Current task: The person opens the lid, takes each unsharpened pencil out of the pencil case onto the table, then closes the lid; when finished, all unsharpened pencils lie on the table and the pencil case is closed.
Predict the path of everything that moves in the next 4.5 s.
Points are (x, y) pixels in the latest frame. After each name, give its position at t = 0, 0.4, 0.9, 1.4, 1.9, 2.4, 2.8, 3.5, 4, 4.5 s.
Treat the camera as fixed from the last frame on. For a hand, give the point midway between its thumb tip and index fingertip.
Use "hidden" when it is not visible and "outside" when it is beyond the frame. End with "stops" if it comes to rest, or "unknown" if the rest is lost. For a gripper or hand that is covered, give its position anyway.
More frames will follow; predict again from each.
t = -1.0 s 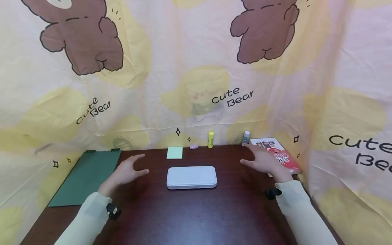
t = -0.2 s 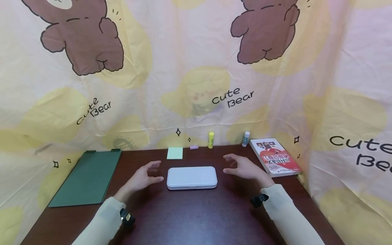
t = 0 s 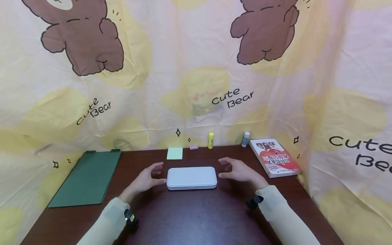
left hand: (168, 172) (172, 174) (175, 177) (175, 179) (175, 179) (175, 178) (174, 178) (172, 179) (175, 178) (177, 175)
right hand: (222, 169) (218, 173) (215, 175) (213, 176) (213, 176) (214, 175) (215, 169) (215, 162) (215, 161) (216, 160)

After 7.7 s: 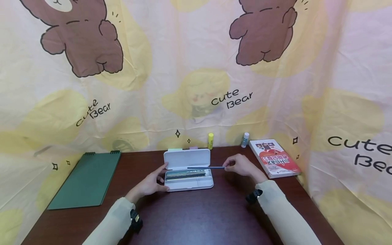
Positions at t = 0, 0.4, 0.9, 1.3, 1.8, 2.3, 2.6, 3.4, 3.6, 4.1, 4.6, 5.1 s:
dark blue pencil: (207, 167) (223, 165) (230, 166) (232, 169) (232, 170) (234, 172) stops
right hand: (228, 168) (241, 165) (249, 166) (249, 168) (248, 169) (242, 166) (235, 167) (214, 171) (210, 172) (207, 177) stops

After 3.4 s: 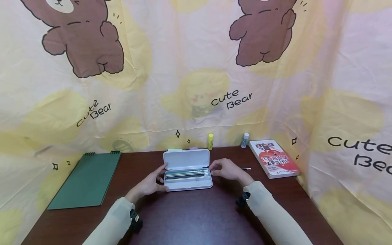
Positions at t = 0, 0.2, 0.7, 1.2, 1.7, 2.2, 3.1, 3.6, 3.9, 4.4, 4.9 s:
yellow pencil: hidden hidden hidden (185, 178) (186, 177) (192, 175) (223, 168) (231, 170) (231, 172) (231, 173) (234, 172)
right hand: (214, 172) (210, 173) (206, 178) (206, 179) (207, 178) (213, 175) (244, 168) (250, 170) (250, 172) (249, 173) (245, 170)

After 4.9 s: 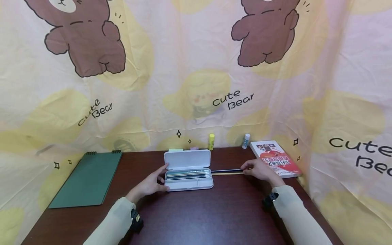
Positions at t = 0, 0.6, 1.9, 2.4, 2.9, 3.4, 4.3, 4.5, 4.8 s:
right hand: (246, 171) (234, 170) (209, 176) (208, 175) (207, 176) stops

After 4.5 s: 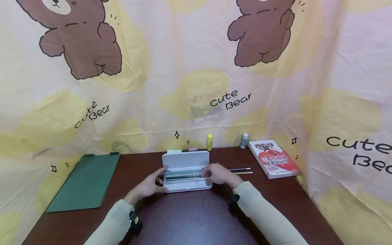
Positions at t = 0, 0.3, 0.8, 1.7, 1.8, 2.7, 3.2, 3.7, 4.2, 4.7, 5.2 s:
yellow pencil: (185, 180) (184, 180) (185, 178) (202, 171) (207, 170) (231, 176) (231, 177) (239, 177) stops
right hand: (207, 180) (207, 179) (207, 179) (227, 171) (231, 170) (253, 175) (252, 176) (246, 173) (232, 172) (215, 174) (206, 177)

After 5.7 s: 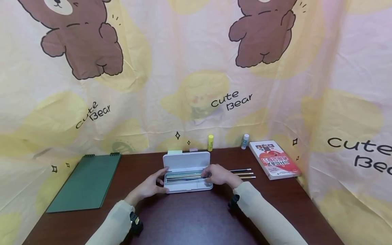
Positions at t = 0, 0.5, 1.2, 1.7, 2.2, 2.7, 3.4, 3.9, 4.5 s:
dark blue pencil: (186, 180) (186, 180) (186, 179) (186, 179) (195, 177) (211, 172) (232, 176) (234, 180) (234, 180)
right hand: (206, 180) (207, 181) (207, 179) (208, 178) (216, 175) (233, 172) (253, 176) (255, 179) (251, 176)

